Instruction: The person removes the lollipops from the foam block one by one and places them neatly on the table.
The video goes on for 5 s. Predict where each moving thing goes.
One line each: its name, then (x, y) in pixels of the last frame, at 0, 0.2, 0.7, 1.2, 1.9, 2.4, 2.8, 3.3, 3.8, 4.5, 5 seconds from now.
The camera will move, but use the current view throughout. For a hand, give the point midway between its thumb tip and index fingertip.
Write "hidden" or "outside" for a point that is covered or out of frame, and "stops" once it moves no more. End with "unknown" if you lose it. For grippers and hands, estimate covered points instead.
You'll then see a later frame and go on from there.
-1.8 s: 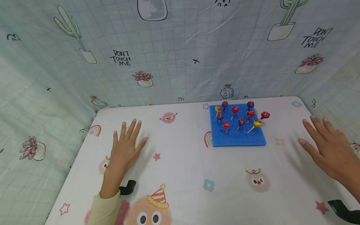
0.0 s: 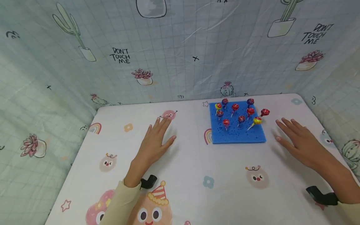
left hand: (172, 128) (175, 128) (184, 128) (192, 129) (208, 126) (219, 125) (224, 123) (229, 124) (230, 122) (229, 119) (227, 117)
right hand: (275, 130) (272, 130) (263, 129) (261, 125) (262, 123) stops

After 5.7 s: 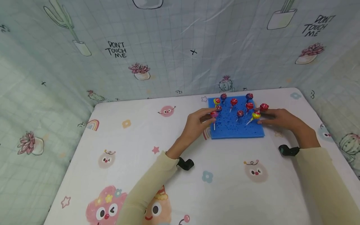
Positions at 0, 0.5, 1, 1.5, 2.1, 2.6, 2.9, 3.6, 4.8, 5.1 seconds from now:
pink lollipop: (214, 116) (206, 115) (194, 116) (181, 117) (172, 117) (165, 116) (162, 116) (159, 115) stops
left hand: (215, 115) (206, 113) (193, 114) (181, 116) (171, 116) (163, 115) (160, 115) stops

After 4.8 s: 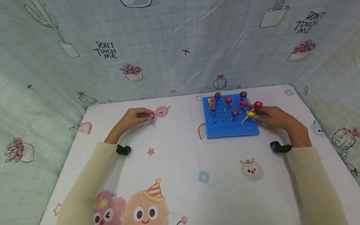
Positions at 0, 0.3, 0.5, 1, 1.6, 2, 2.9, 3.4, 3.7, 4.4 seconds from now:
left hand: (150, 116) (152, 116) (152, 117) (152, 117) (152, 116) (158, 113) (197, 109) (210, 109) stops

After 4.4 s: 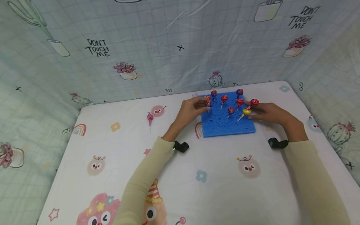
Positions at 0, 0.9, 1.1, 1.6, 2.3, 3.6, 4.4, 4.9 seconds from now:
purple lollipop: (209, 104) (203, 105) (200, 105) (191, 107) (171, 106) (155, 111) (156, 116) (157, 116)
left hand: (208, 105) (202, 105) (200, 105) (191, 107) (171, 106) (154, 109) (156, 114) (156, 115)

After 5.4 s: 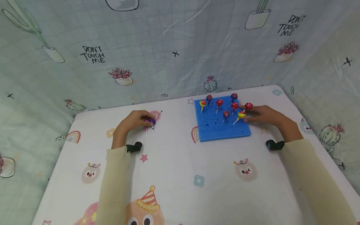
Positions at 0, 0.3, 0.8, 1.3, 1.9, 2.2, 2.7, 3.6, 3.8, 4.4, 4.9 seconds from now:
left hand: (151, 121) (151, 122) (152, 122) (157, 113) (185, 116) (197, 118) (212, 118) (229, 117) (229, 118) (227, 117) (228, 115)

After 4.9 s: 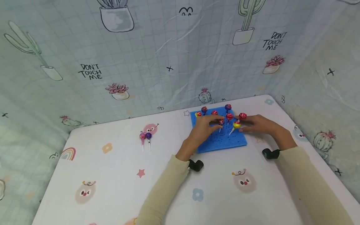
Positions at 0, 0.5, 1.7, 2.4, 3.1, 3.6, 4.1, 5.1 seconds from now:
purple lollipop: (221, 122) (216, 118) (205, 120) (199, 120) (185, 119) (173, 123) (167, 129) (161, 131)
left hand: (223, 123) (217, 118) (206, 119) (199, 118) (184, 118) (173, 122) (167, 129) (162, 131)

